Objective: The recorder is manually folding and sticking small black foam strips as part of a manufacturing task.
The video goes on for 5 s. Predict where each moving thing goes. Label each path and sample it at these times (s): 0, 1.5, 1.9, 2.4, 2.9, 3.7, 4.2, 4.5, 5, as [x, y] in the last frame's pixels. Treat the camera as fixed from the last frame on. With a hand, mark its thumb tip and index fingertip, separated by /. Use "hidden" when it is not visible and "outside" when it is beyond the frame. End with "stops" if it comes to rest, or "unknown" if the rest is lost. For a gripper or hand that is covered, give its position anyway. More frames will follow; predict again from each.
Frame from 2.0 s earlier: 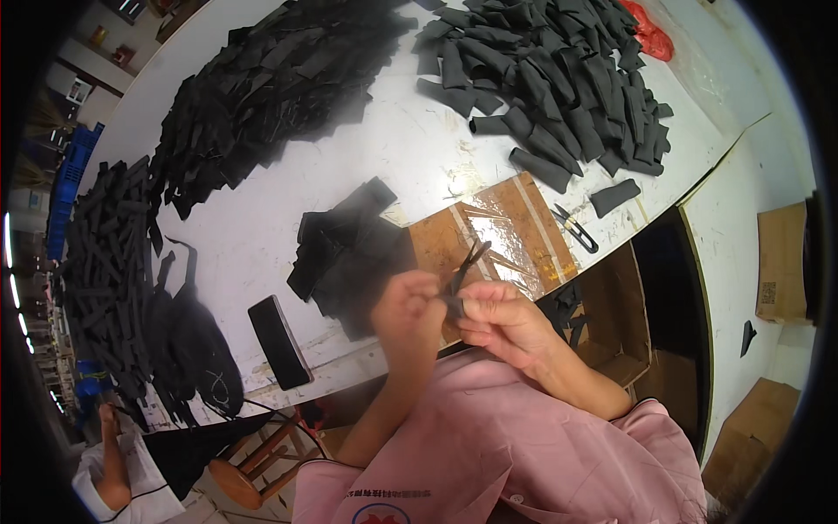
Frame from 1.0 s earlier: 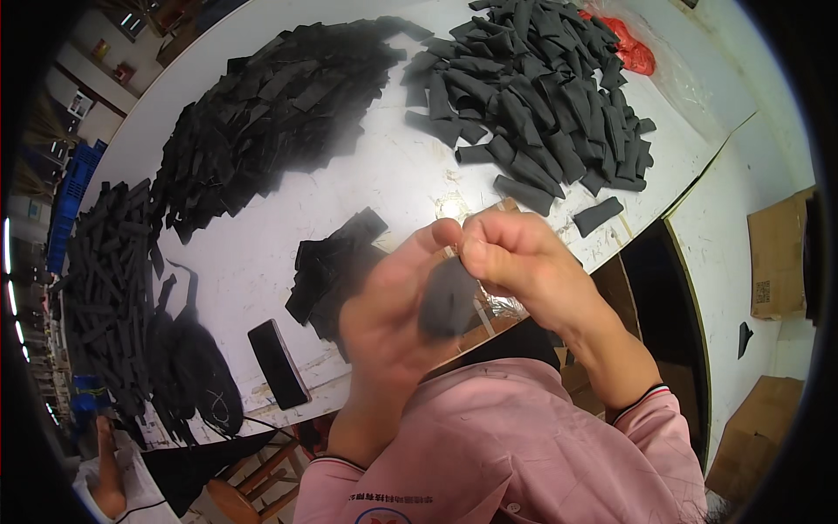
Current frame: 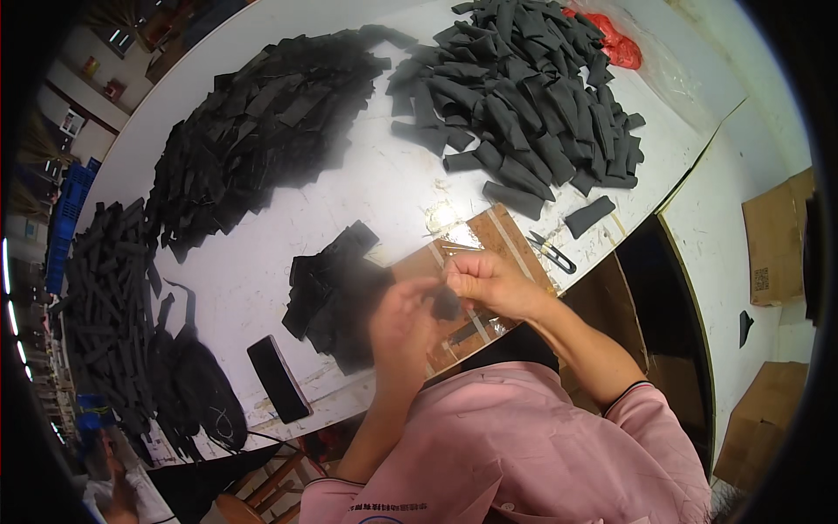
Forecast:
black foam sleeve: [445, 303] [423, 286] hidden hidden hidden hidden hidden hidden hidden
black foam sleeve: hidden hidden [359, 280] [447, 343] [457, 322] [433, 308] [428, 312] [447, 363] [425, 313]
left hand: [434, 300]/[431, 277] [390, 280]/[395, 278] [369, 287]/[360, 280] [412, 341]/[417, 334] [447, 340]/[436, 333] [424, 325]/[421, 318] [414, 327]/[406, 314] [446, 364]/[446, 336] [387, 287]/[414, 268]
right hand: [442, 280]/[449, 293] [437, 302]/[465, 297] [483, 252]/[475, 282] [431, 353]/[439, 334] [468, 331]/[473, 325] [448, 329]/[450, 315] [446, 326]/[445, 335] [453, 328]/[456, 338] [446, 260]/[463, 280]

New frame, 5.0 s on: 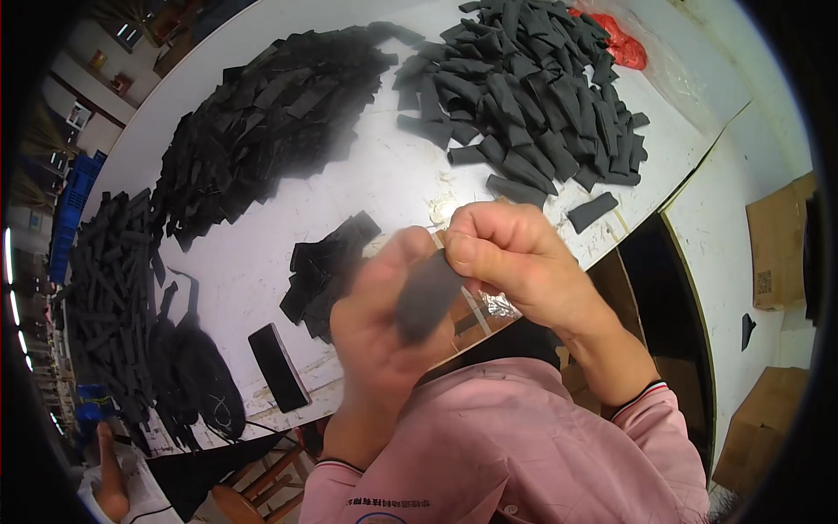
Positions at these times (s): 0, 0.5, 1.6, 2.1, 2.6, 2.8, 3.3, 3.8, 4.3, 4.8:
black foam sleeve: [427, 296] [457, 273] [461, 274] [431, 276] [452, 270] [547, 150] hidden hidden hidden hidden
black foam sleeve: hidden hidden hidden hidden hidden [360, 224] [375, 215] [459, 338] [463, 312] [442, 301]
left hand: [390, 269]/[416, 250] [429, 277]/[431, 247] [460, 281]/[459, 264] [398, 270]/[404, 262] [431, 266]/[436, 258] [366, 233]/[358, 222] [377, 223]/[371, 222] [437, 323]/[435, 316] [436, 310]/[443, 314] [441, 320]/[441, 318]
right hand: [449, 244]/[466, 266] [450, 260]/[457, 267] [454, 288]/[461, 282] [448, 289]/[463, 282] [467, 288]/[476, 275] [513, 188]/[503, 212] [474, 294]/[469, 311] [445, 350]/[447, 332] [481, 324]/[477, 310] [455, 324]/[456, 309]

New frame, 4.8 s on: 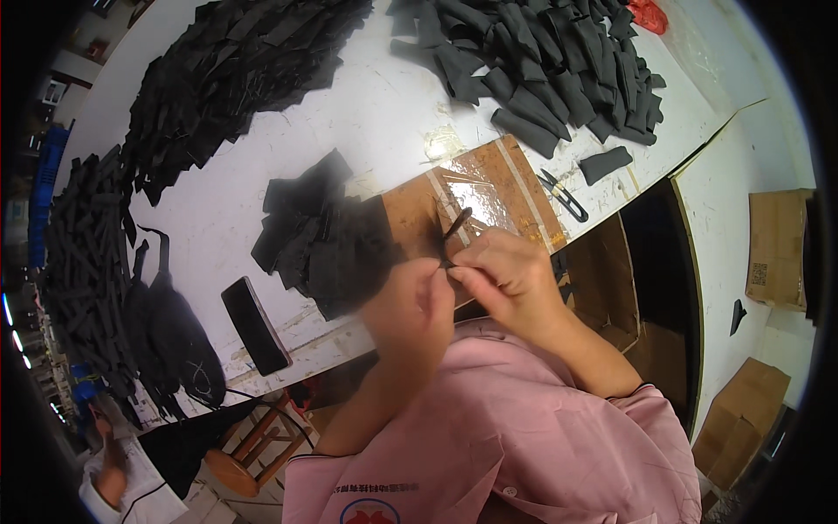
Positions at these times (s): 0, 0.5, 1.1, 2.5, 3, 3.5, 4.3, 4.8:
black foam sleeve: [441, 252] [440, 246] [457, 288] [433, 228] [440, 225] [470, 219] hidden hidden
black foam sleeve: hidden hidden hidden hidden hidden hidden [370, 255] [378, 232]
left hand: [439, 273]/[439, 271] [432, 266]/[425, 243] [446, 312]/[454, 253] [427, 224]/[432, 201] [427, 223]/[428, 211] [481, 229]/[477, 211] [382, 255]/[367, 231] [371, 276]/[364, 272]
right hand: [456, 279]/[458, 261] [457, 266]/[453, 271] [462, 271]/[463, 280] [449, 204]/[448, 223] [449, 245]/[469, 224] [455, 242]/[451, 225] [550, 128]/[514, 176] [438, 274]/[434, 281]

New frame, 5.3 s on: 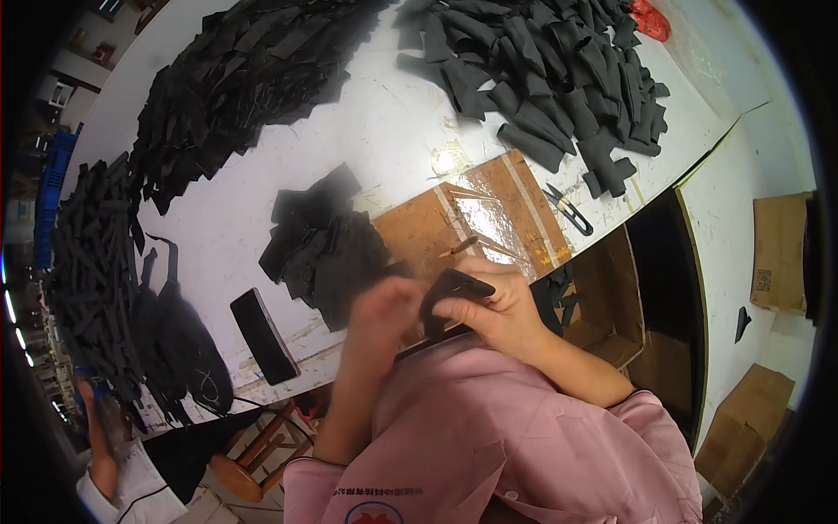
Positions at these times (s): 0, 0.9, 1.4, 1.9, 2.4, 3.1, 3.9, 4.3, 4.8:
black foam sleeve: [452, 291] [436, 301] [436, 267] [437, 277] [468, 353] [460, 250] [475, 238] [463, 242] [484, 244]
left hand: [421, 311]/[423, 300] [410, 317]/[417, 307] [425, 305]/[424, 297] [425, 304]/[415, 279] [456, 373]/[467, 323] [424, 237]/[449, 202] [454, 247]/[453, 232] [465, 261]/[457, 239] [485, 252]/[485, 237]
right hand: [441, 313]/[445, 303] [457, 309]/[453, 284] [453, 305]/[450, 291] [458, 306]/[454, 305] [474, 322]/[478, 320] [477, 213]/[479, 238] [480, 203]/[479, 211] [474, 259]/[499, 247] [474, 254]/[472, 246]

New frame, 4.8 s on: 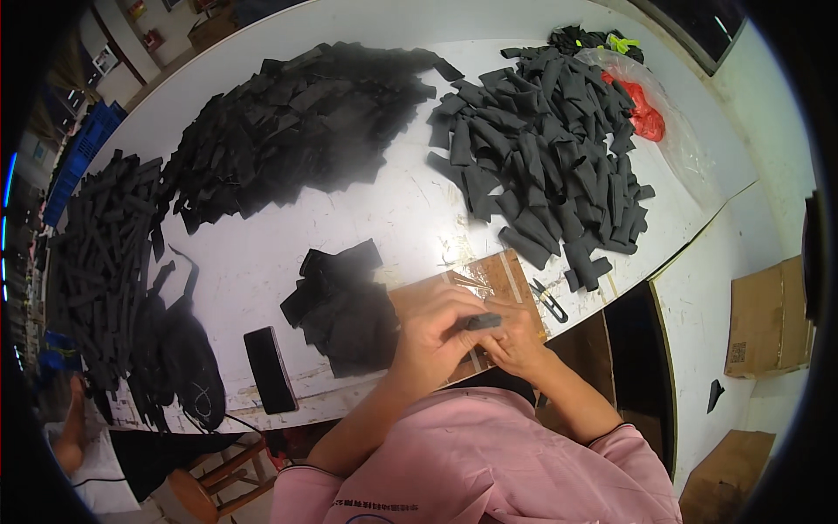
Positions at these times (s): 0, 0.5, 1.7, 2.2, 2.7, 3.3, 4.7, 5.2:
black foam sleeve: [479, 322] [481, 326] [600, 112] hidden hidden hidden hidden hidden
black foam sleeve: hidden hidden [368, 254] [406, 247] [448, 357] [452, 352] [455, 391] [479, 374]
left hand: [480, 328]/[481, 317] [485, 328]/[485, 316] [361, 247]/[354, 235] [384, 260]/[379, 250] [417, 349]/[425, 341] [444, 351]/[443, 354] [448, 390]/[459, 357] [463, 355]/[447, 337]
right hand: [470, 330]/[469, 323] [463, 335]/[461, 330] [559, 195]/[522, 229] [445, 358]/[452, 369] [434, 357]/[436, 347] [455, 358]/[465, 348] [471, 353]/[464, 365] [491, 333]/[494, 340]

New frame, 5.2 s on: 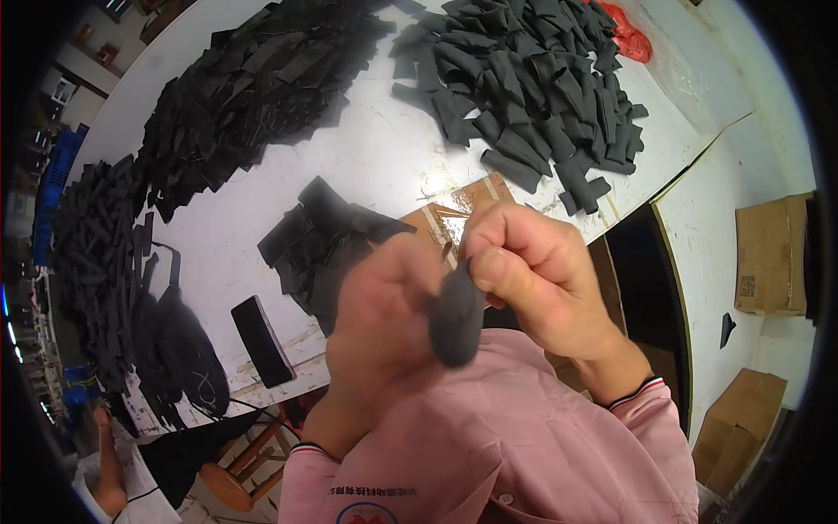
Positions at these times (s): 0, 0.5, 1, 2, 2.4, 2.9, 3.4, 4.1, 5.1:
black foam sleeve: [456, 314] [435, 248] [437, 253] [460, 252] [464, 262] [453, 260] [428, 259] hidden hidden
black foam sleeve: [325, 204] [325, 204] [325, 204] [325, 204] [325, 204] [325, 204] [325, 204] [325, 186] [455, 336]
left hand: [430, 291]/[410, 272] [410, 243]/[417, 213] [419, 263]/[417, 251] [457, 263]/[454, 241] [467, 267]/[464, 235] [427, 255]/[432, 244] [393, 258]/[391, 253] [299, 179]/[294, 180] [427, 314]/[425, 312]
right hand: [464, 260]/[473, 270] [450, 223]/[452, 248] [451, 267]/[467, 258] [448, 269]/[459, 263] [451, 268]/[451, 258] [447, 267]/[462, 261] [440, 274]/[463, 266] [441, 296]/[442, 311] [451, 326]/[466, 318]

